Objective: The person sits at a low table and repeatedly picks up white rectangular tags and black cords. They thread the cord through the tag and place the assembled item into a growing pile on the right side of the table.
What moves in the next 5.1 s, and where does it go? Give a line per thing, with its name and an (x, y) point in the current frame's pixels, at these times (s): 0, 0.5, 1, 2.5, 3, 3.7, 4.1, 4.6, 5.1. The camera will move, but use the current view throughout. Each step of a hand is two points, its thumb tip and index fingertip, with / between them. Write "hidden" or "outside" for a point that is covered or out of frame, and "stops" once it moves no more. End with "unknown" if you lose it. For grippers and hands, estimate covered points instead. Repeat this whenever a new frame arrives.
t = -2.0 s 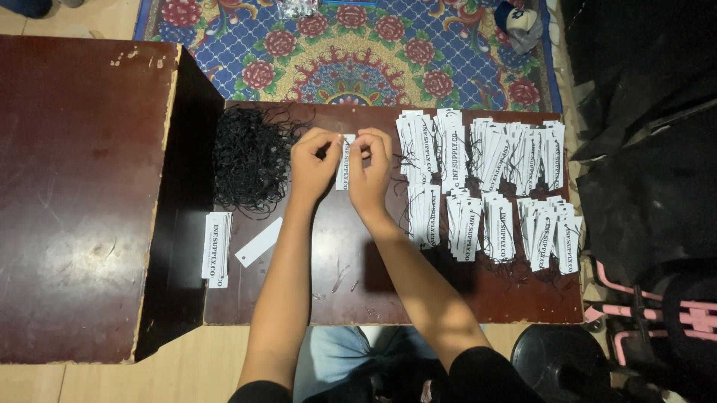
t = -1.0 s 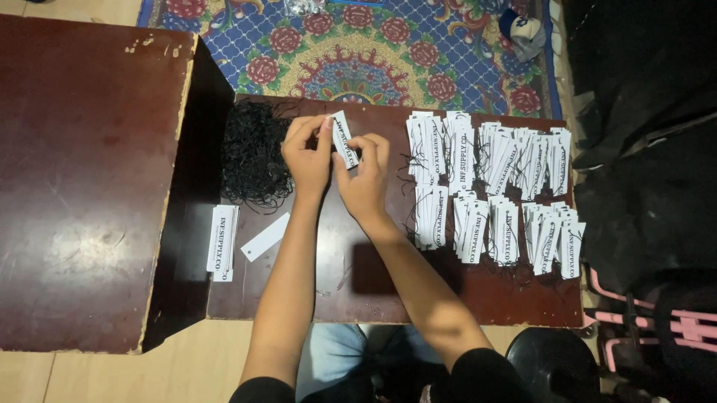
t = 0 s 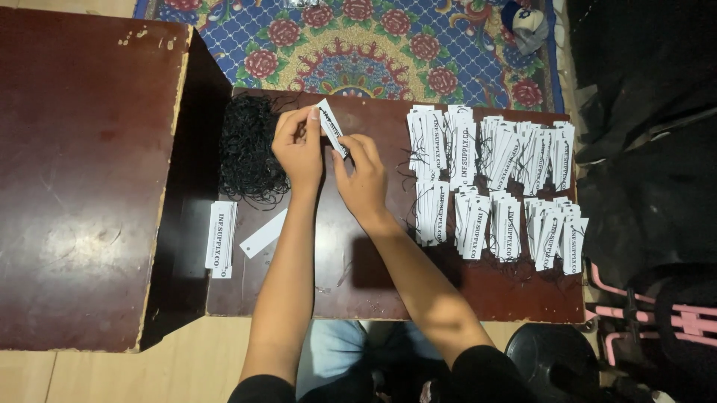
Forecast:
white tag with black cord: (333, 129) (341, 126) (333, 123) (323, 127) (323, 128) (343, 125) (520, 192) (581, 250) (578, 243)
left hand: (314, 110)/(313, 106) (334, 117)/(330, 106) (324, 115)/(317, 101) (329, 115)/(309, 97) (325, 115)/(306, 97) (308, 118)/(311, 95) (321, 116)/(325, 98) (332, 117)/(335, 102) (333, 115)/(337, 102)
right hand: (334, 150)/(339, 140) (338, 147)/(344, 140) (339, 146)/(338, 143) (328, 156)/(332, 140) (331, 153)/(335, 136) (347, 150)/(351, 139) (502, 214)/(513, 207) (565, 272)/(577, 271) (566, 268)/(577, 265)

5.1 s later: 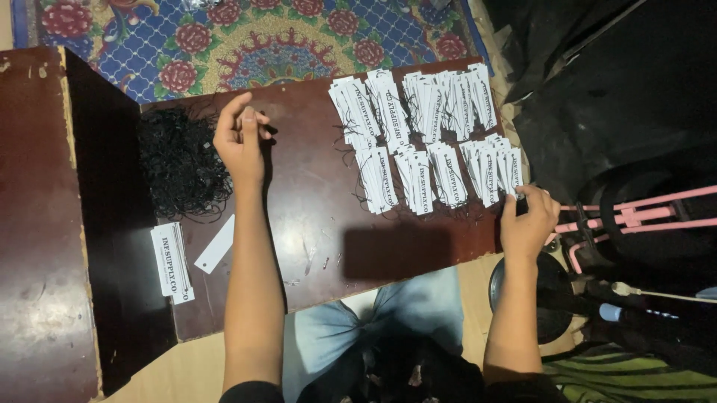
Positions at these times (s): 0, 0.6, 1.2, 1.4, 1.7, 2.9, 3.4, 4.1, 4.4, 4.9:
white printed tag: (216, 245) (216, 245) (212, 258) (217, 256) (199, 251) (258, 116) (214, 130) (202, 130) (210, 131) (221, 131)
thin black cord: hidden hidden hidden hidden hidden hidden hidden hidden (238, 131) (252, 126)
left hand: (248, 107)/(249, 93) (234, 107)/(236, 93) (301, 130)/(296, 119) (298, 127)/(292, 117) (292, 126)/(287, 117) (252, 114)/(236, 95) (200, 112)/(182, 106) (183, 113)/(187, 114) (191, 110)/(194, 113) (203, 109)/(217, 123)
right hand: (510, 198)/(517, 192) (384, 196)/(383, 197) (221, 235)/(217, 241) (230, 236)/(216, 237) (220, 233)/(213, 231) (291, 110)/(274, 96) (260, 133)/(251, 127) (248, 144)/(252, 146) (248, 148)/(243, 139) (257, 125)/(254, 127)

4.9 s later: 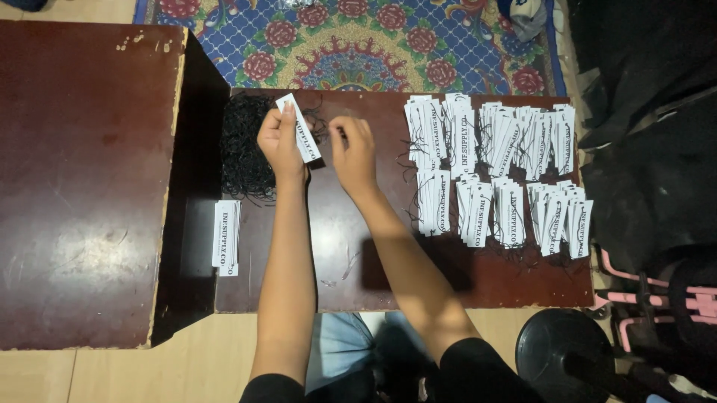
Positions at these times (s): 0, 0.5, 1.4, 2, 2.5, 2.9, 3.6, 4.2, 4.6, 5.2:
white printed tag: (299, 128) (323, 133) (300, 122) (296, 124) (296, 124) (313, 129) (323, 130) (331, 144) (334, 143) (287, 139)
thin black cord: (327, 128) (341, 131) (341, 135) (346, 140) (367, 156) (357, 138) (357, 134) (356, 134) (351, 136) (338, 140)
left hand: (288, 104)/(297, 119) (321, 107)/(329, 124) (289, 103)/(302, 116) (281, 106)/(289, 104) (281, 106)/(289, 100) (307, 106)/(313, 114) (325, 118)/(321, 133) (335, 118)/(332, 138) (338, 114)/(349, 119) (284, 112)/(290, 135)
right hand: (332, 127)/(329, 129) (350, 133)/(340, 128) (368, 136)/(360, 149) (390, 137)/(379, 148) (394, 127)/(381, 130) (380, 119)/(362, 114) (382, 120)/(362, 123) (383, 120)/(363, 121) (370, 127)/(353, 138) (347, 141)/(344, 142)

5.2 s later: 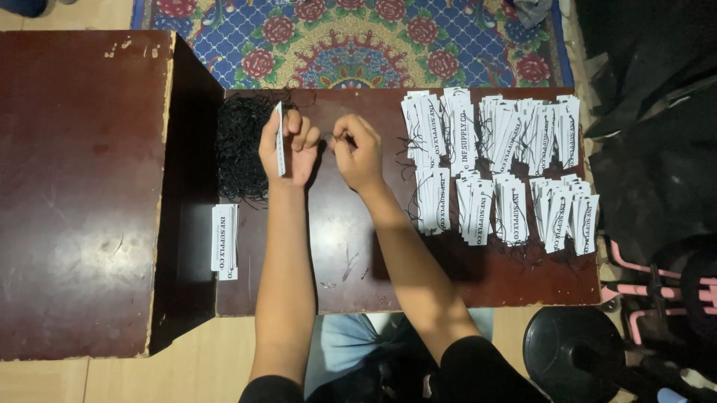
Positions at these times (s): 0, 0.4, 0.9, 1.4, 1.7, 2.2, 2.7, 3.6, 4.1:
white printed tag: (280, 139) (297, 157) (317, 155) (315, 126) (321, 112) (331, 135) (335, 147) (334, 150) (342, 139)
thin black cord: (332, 139) (320, 123) (339, 116) (344, 118) (346, 138) (343, 127) hidden hidden hidden
left hand: (276, 111)/(283, 135) (303, 130)/(306, 148) (331, 128)/(332, 146) (299, 111)/(316, 114) (306, 112)/(299, 101) (321, 116)/(311, 104) (338, 123)/(339, 104) (340, 121)/(345, 102) (344, 120)/(345, 105)
right hand: (341, 139)/(337, 140) (331, 124)/(315, 127) (337, 115)/(332, 121) (371, 113)/(369, 127) (354, 119)/(349, 135) (342, 121)/(336, 131) (344, 124)/(344, 138) (341, 113)/(330, 127) (355, 108)/(344, 130)

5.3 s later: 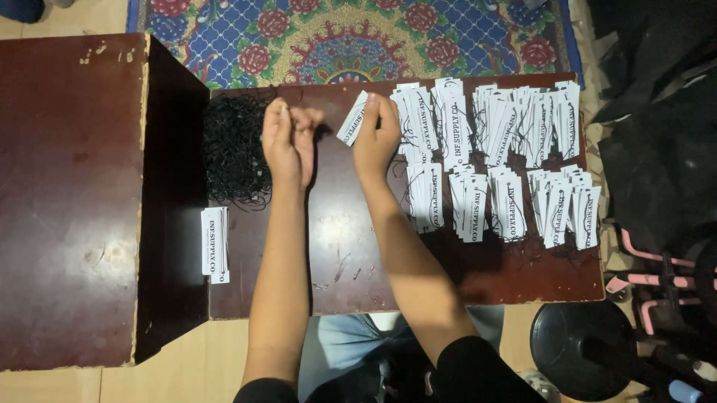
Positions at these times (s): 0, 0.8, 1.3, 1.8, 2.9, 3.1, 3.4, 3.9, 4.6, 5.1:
white printed tag: (355, 119) (351, 114) (372, 111) (602, 107) (561, 125) stops
thin black cord: hidden hidden hidden hidden hidden hidden hidden (295, 140) (299, 143) (310, 139)
left hand: (284, 110)/(286, 103) (342, 122)/(343, 124) (350, 131)/(347, 126) (342, 126)/(345, 129) (326, 120)/(328, 135) (287, 108)/(305, 135) (268, 111)/(293, 136) (261, 111)/(287, 137) (261, 110)/(287, 132) (282, 106)/(296, 126)
right hand: (374, 98)/(361, 104) (357, 100)/(354, 88) (382, 102)/(378, 93) (624, 92)/(625, 88) (388, 124)/(382, 115) (318, 158)/(317, 148) (306, 163)/(296, 157) (302, 160)/(299, 158) (307, 137)/(305, 137) (342, 117)/(340, 115)

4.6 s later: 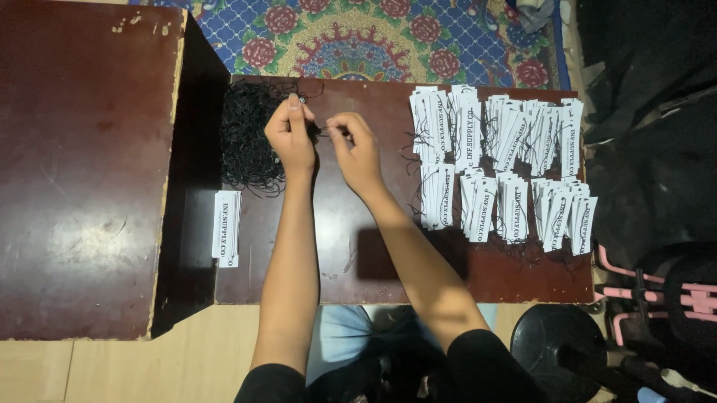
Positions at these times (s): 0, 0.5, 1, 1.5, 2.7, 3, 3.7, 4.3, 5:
thin black cord: (323, 132) (334, 130) (348, 118) (362, 124) (336, 110) (318, 124) (344, 144) (347, 144) hidden
white printed tag: (225, 224) (225, 224) (225, 224) (225, 224) (225, 224) (225, 224) (224, 213) (278, 165) (343, 108)
left hand: (292, 95)/(312, 120) (313, 94)/(323, 115) (342, 107)/(343, 118) (302, 104)/(290, 89) (290, 97)/(297, 102) (279, 99)/(282, 107) (332, 106)/(329, 112) (337, 104)/(334, 110) (343, 104)/(349, 109)
right hand: (330, 128)/(329, 127) (367, 111)/(365, 108) (388, 108)/(387, 104) (396, 108)/(394, 104) (354, 114)/(353, 111) (331, 130)/(331, 128) (221, 257)/(215, 240) (253, 186)/(232, 188) (349, 132)/(347, 134)

